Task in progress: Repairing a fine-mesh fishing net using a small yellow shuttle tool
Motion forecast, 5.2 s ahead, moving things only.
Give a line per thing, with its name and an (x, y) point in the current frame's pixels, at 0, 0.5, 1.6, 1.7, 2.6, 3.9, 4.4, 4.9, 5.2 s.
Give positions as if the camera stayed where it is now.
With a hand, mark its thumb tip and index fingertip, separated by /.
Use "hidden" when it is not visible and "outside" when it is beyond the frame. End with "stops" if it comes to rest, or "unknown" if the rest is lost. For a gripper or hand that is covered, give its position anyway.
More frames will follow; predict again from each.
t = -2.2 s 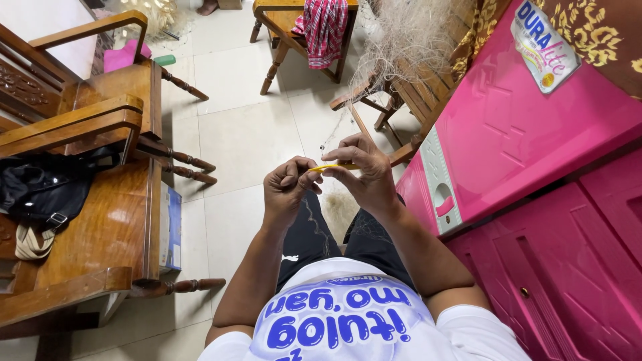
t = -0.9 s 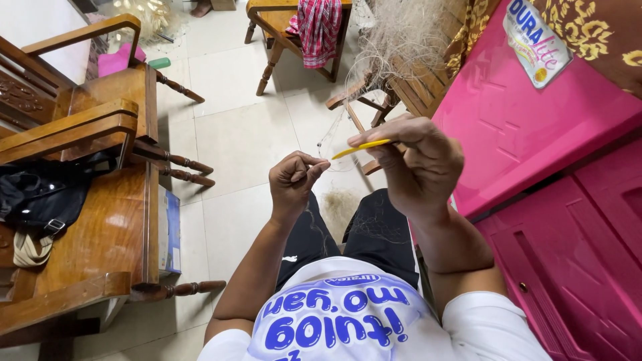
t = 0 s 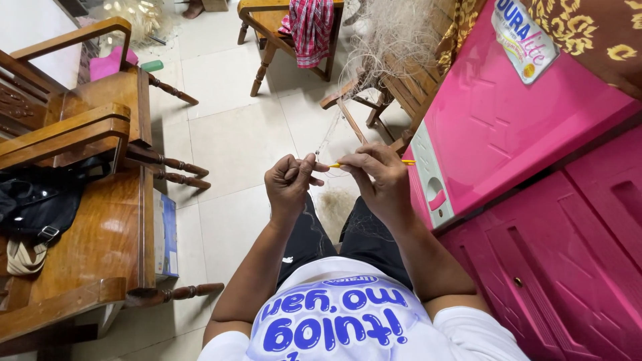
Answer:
yellow netting shuttle: (371, 163) (355, 164) (364, 178) (362, 193) (349, 172) (360, 170) (358, 170) (351, 169) (351, 171)
left hand: (311, 155)/(296, 186) (317, 157)/(300, 186) (323, 160)/(300, 188) (326, 161)/(300, 186) (294, 160)/(301, 173) (312, 166)/(314, 168) (295, 159)/(298, 170) (285, 164)/(297, 160) (286, 166)/(294, 150)
right hand: (345, 162)/(342, 161) (336, 162)/(338, 160) (362, 187)/(356, 176) (342, 194)/(341, 181) (325, 158)/(326, 157) (339, 155)/(339, 153) (342, 152)/(340, 150) (334, 151)/(332, 150) (333, 154)/(331, 152)

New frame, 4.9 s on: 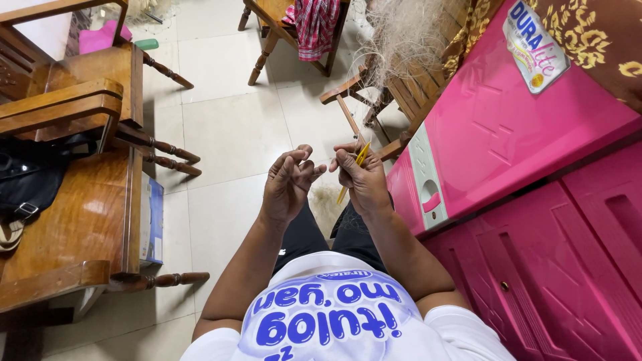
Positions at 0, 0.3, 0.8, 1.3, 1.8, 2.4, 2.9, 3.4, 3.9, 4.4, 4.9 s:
yellow netting shuttle: (355, 168) (355, 170) (380, 149) (334, 116) (313, 141) (292, 166) (303, 103) (323, 132) (311, 124) (377, 163) (374, 172)
left hand: (289, 159)/(302, 155) (290, 161)/(299, 145) (284, 163)/(291, 140) (286, 165)/(299, 145) (284, 165)/(298, 143) (280, 163)/(288, 137) (287, 164)/(290, 138) (292, 166)/(274, 168) (302, 159)/(281, 168) (303, 157)/(284, 171) (310, 159)/(291, 176)
right hand: (339, 149)/(337, 148) (337, 152)/(336, 150) (372, 155)/(362, 134) (314, 129)/(318, 136) (316, 149)/(305, 154) (291, 165)/(288, 164) (296, 103)/(310, 103) (325, 136)/(324, 136) (314, 128)/(312, 126) (369, 156)/(364, 159) (374, 173)/(372, 160)

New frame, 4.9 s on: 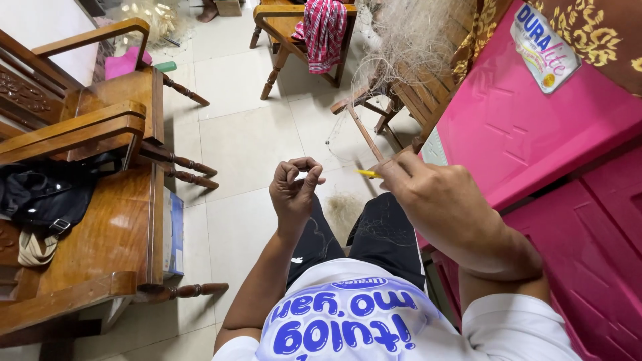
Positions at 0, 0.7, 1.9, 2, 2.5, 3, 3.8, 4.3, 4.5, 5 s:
yellow netting shuttle: (379, 175) (349, 168) (383, 211) (388, 207) (347, 268) (370, 261) (363, 255) (351, 194) (343, 170) (338, 170)
fine-mesh fishing net: (409, 45) (409, 52) (407, 52) (407, 56) (406, 59) (404, 60) (405, 54) stops
right hand: (379, 177)/(376, 164) (347, 168)/(342, 167) (373, 211)/(376, 207) (388, 206)/(389, 200) (332, 255)/(315, 241) (343, 241)/(330, 227) (338, 257)/(328, 252) (355, 200)/(344, 188) (344, 174)/(339, 168) (332, 168)/(332, 166)

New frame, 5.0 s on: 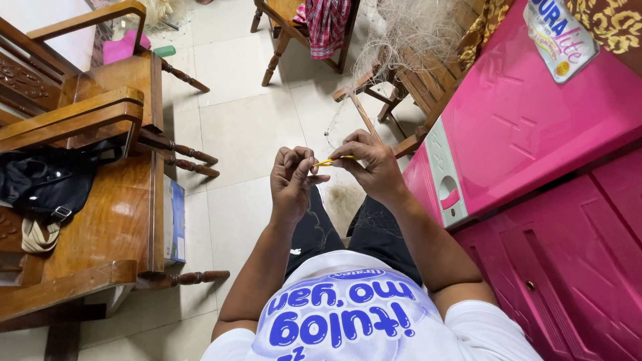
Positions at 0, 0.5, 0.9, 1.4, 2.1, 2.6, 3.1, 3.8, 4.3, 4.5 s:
yellow netting shuttle: (339, 160) (321, 173) (437, 173) (436, 184) (408, 139) (371, 164) (347, 161) (382, 194) (392, 240) (390, 242)
fine-mesh fishing net: (411, 38) (411, 40) (410, 36) (410, 38) (423, 26) (419, 37) (416, 40) (407, 39) (410, 42) (411, 27)
left hand: (306, 160)/(293, 166) (319, 164)/(301, 170) (308, 160)/(294, 173) (308, 164)/(296, 175) (325, 156)/(305, 173) (317, 153)/(306, 174) (324, 161)/(309, 177) (311, 153)/(301, 171) (327, 164)/(302, 169) (328, 160)/(305, 168)
right hand: (333, 159)/(333, 157) (323, 170)/(322, 166) (435, 177)/(436, 165) (423, 183)/(413, 178) (370, 139)/(366, 133) (356, 158)/(354, 153) (337, 160)/(344, 155) (370, 205)/(374, 180) (365, 229)/(354, 225) (357, 234)/(352, 238)

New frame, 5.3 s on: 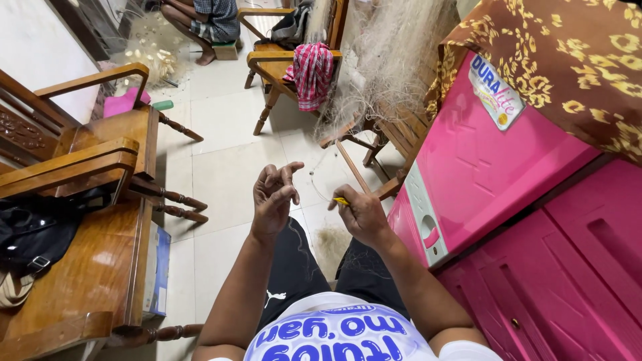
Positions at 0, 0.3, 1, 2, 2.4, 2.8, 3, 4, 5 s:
yellow netting shuttle: (342, 202) (346, 210) (356, 184) (349, 181) (335, 170) (329, 130) (264, 160) (329, 197) (378, 183)
fine-mesh fishing net: (383, 68) (382, 67) (386, 82) (393, 89) (393, 89) (396, 84) (397, 87) (386, 88) (388, 90)
left hand: (290, 186)/(269, 187) (297, 191)/(276, 186) (312, 191)/(294, 196) (321, 196)/(304, 199) (321, 195)/(306, 200) (313, 192)/(298, 193) (312, 193)/(296, 193) (296, 188)/(300, 189) (307, 188)/(311, 190)
right hand: (339, 203)/(332, 203) (343, 211)/(338, 214) (360, 186)/(349, 177) (347, 186)/(348, 174) (326, 167)/(327, 168) (328, 125)/(332, 129) (276, 166)/(269, 152) (329, 196)/(328, 194) (379, 197)/(382, 183)

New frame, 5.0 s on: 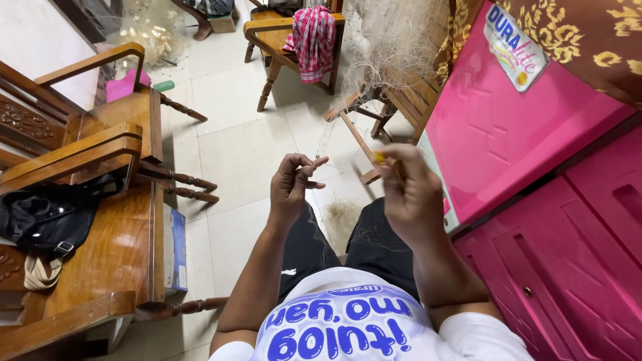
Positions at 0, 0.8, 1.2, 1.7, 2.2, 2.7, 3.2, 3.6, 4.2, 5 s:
yellow netting shuttle: (379, 157) (279, 236) (293, 234) (365, 146) (390, 126) (393, 126) (393, 146) (379, 155) (347, 152) (384, 143)
fine-mesh fishing net: (389, 52) (400, 57) (397, 51) (393, 48) (393, 49) (399, 47) (402, 39) (401, 39) stops
left hand: (306, 165)/(311, 168) (312, 168)/(313, 161) (289, 162)/(314, 163) (318, 168)/(323, 165) (313, 167)/(317, 168) (327, 165)/(335, 161) (331, 152)/(335, 153) (326, 148)/(337, 158) (325, 149)/(338, 158) (331, 150)/(340, 159)
right hand: (380, 173)/(384, 158) (266, 233)/(258, 192) (277, 230)/(267, 189) (342, 157)/(320, 122) (367, 123)/(356, 95) (369, 128)/(349, 98) (394, 159)/(341, 125) (360, 144)/(357, 124) (346, 147)/(345, 125) (361, 147)/(351, 151)

